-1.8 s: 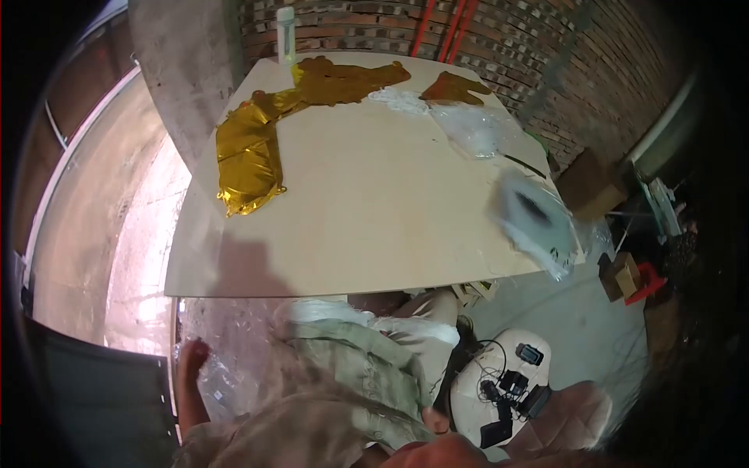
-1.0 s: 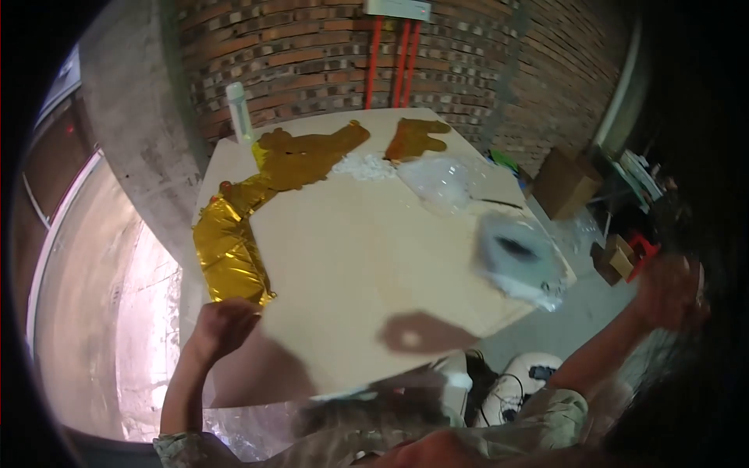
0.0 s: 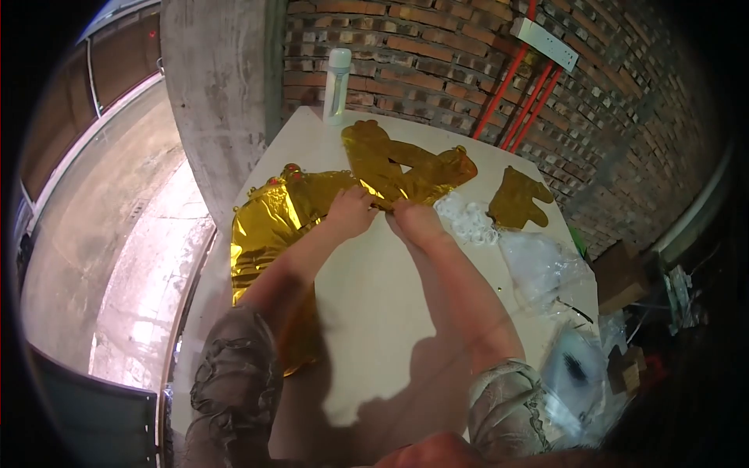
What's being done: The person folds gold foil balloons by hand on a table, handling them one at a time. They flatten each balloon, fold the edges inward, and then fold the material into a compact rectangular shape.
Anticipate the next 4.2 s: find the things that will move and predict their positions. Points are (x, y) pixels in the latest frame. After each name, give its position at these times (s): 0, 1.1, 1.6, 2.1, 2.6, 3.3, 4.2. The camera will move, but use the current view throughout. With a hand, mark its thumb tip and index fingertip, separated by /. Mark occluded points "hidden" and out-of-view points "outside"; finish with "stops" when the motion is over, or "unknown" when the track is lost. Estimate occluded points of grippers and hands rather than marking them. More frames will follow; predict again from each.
gold foil letter A balloon: (401, 173) (400, 167) (468, 128) (592, 110) (593, 191) (492, 363) (450, 353)
gold foil letter A balloon: hidden hidden (413, 194) (417, 179) (416, 209) (414, 205) (428, 197)
left hand: (373, 213)/(371, 197) (372, 211)/(375, 201) (372, 210)/(374, 204) (372, 211)/(373, 206) (372, 209)/(372, 196) (363, 186)/(362, 183) (435, 318)/(453, 300)
right hand: (396, 214)/(399, 213) (433, 148)/(442, 148) (535, 70)/(549, 72) (654, 52)/(663, 47) (662, 132)/(663, 121) (459, 451)/(454, 439) outside

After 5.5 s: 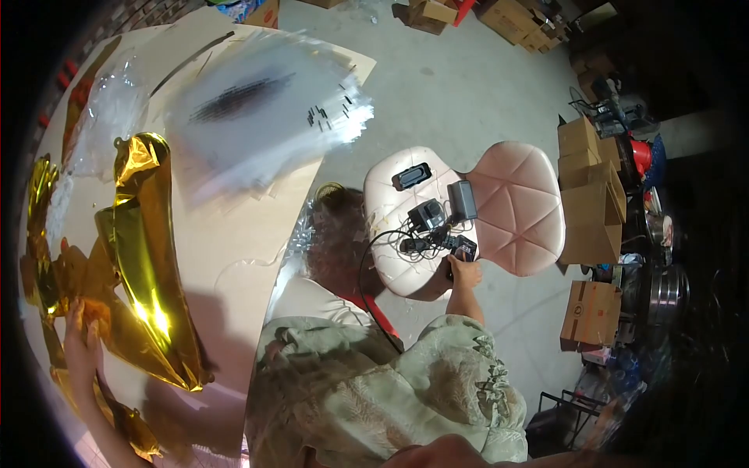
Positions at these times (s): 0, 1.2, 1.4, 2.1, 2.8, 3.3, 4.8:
gold foil letter A balloon: (135, 275) (144, 280) (138, 294) (114, 314) (113, 322) (115, 323) (123, 334)
long L-shaped gold foil balloon: (99, 404) (82, 384) (98, 388) (99, 390) (97, 397) (97, 397) (98, 416)
gold foil letter A balloon: (42, 216) (42, 216) (42, 216) (52, 251) (50, 246) (48, 252) (37, 250)
left hand: (87, 325)/(78, 303) (97, 335)/(88, 317) (98, 335)/(90, 327) (101, 339)/(96, 332) (100, 337)/(90, 331) (101, 337)/(92, 333) (63, 344)/(61, 331)
right hand: (447, 256)/(474, 265) (513, 183)/(512, 184) (295, 131)/(296, 118) (59, 294)/(57, 273) (59, 301)/(55, 286) (40, 292)/(37, 281) (136, 353)/(101, 338)

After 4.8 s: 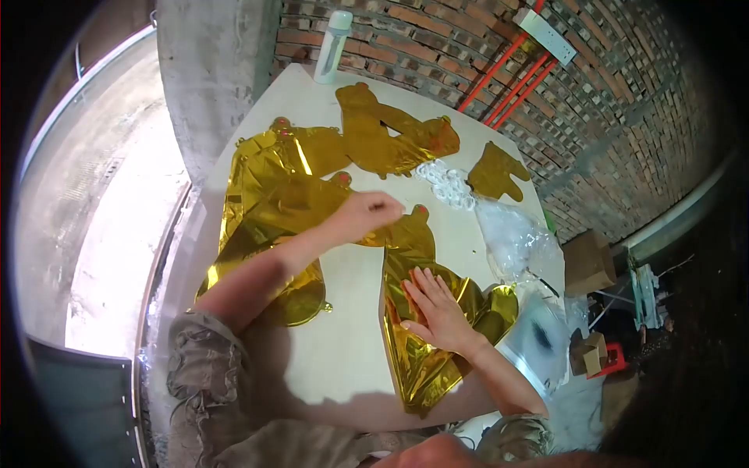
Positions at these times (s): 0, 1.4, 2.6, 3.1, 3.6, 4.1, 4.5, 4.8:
gold foil letter A balloon: (431, 318) (428, 319) (416, 312) (408, 312) (420, 311) stops
long L-shaped gold foil balloon: (281, 220) (270, 226) (247, 227) stops
left hand: (394, 218)/(399, 215) (285, 186)/(284, 164) (388, 394)/(394, 347) (393, 397)/(413, 368) (392, 381)/(408, 342) (418, 348)/(430, 298) (409, 330)/(420, 287) (409, 330)/(421, 287)
right hand: (404, 323)/(408, 281) (428, 359)/(428, 327) (439, 410)/(437, 383) (434, 401)/(435, 391) (443, 400)/(448, 366) (480, 250)/(492, 223) (497, 231)/(503, 230) (478, 196)/(480, 195)

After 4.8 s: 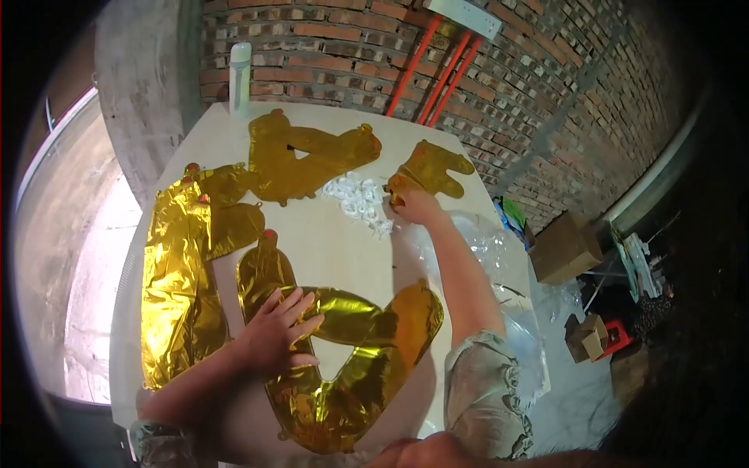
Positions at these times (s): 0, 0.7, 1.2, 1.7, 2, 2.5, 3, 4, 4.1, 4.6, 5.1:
small gold foil letter balloon: (428, 172) (426, 175) (425, 174) (426, 174) (427, 175) (425, 173) (425, 178) (610, 282) (589, 308) (477, 363) (457, 379)
right hand: (400, 202)/(405, 200) (421, 190)/(419, 190) (425, 191)/(425, 192) (419, 190)/(425, 188) (414, 194)/(417, 193) (412, 201)/(417, 203) (443, 175)/(447, 179) (642, 283)/(646, 273) (601, 323)/(606, 308) (410, 435)/(407, 417) (496, 321)/(500, 301)

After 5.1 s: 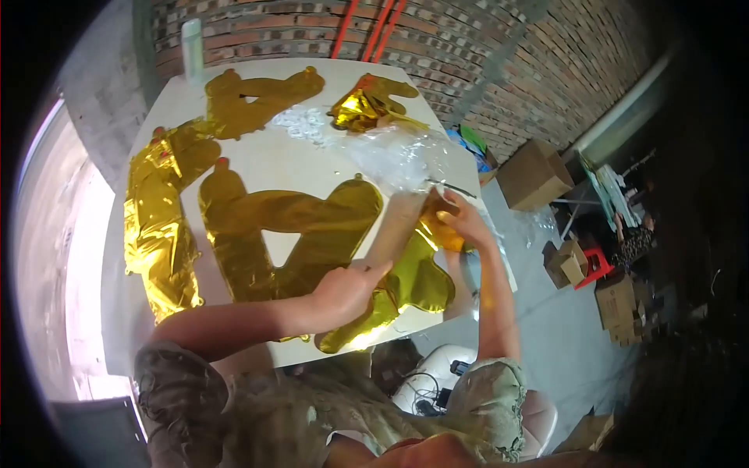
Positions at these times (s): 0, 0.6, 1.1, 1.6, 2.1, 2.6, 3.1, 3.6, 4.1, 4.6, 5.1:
small gold foil letter balloon: (410, 269) (323, 259) (262, 246) (245, 250) (239, 255) (244, 251) (242, 248) (239, 248) (229, 246) (225, 255) (225, 255)
left hand: (370, 286)/(384, 261) (286, 325)/(277, 324) (236, 312)/(230, 295) (233, 337)/(233, 299) (231, 342)/(233, 305) (231, 344)/(233, 310) (230, 343)/(231, 308) (228, 342)/(228, 307) (164, 322)/(163, 297) (146, 293)/(145, 284) (135, 240)/(146, 245)
right hand: (442, 213)/(444, 196) (380, 158)/(379, 154) (284, 200)/(281, 180) unknown

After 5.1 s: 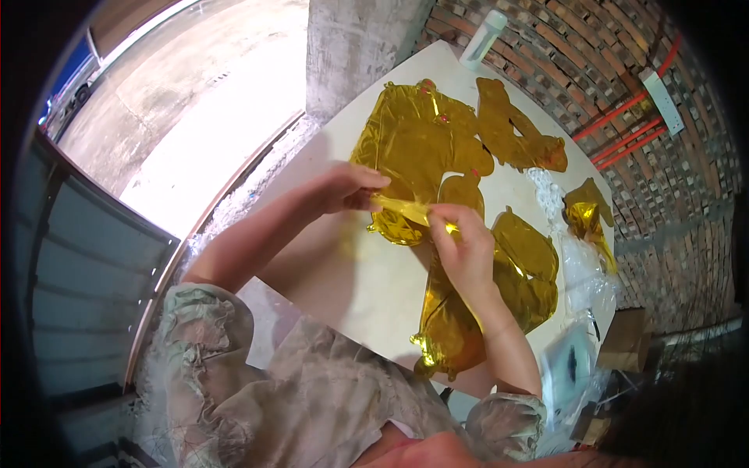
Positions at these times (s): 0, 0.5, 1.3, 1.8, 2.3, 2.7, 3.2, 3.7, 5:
long L-shaped gold foil balloon: (415, 164) (438, 136) (425, 164) (422, 164) (433, 157) (480, 96) (575, 85) (625, 125) (573, 301)
left hand: (386, 174)/(387, 185) (384, 236)/(387, 226) (405, 199)/(400, 196) (407, 198)/(397, 196) (405, 227)/(401, 215) (410, 197)/(402, 185) (415, 192)/(423, 157) (490, 154)/(490, 116) (540, 228)/(556, 236)
right hand: (435, 219)/(437, 212) (488, 112)/(492, 109) (441, 216)/(428, 204) (427, 206)/(425, 195) (443, 171)/(450, 168) (537, 75)/(543, 78) (655, 61)/(665, 67) unknown

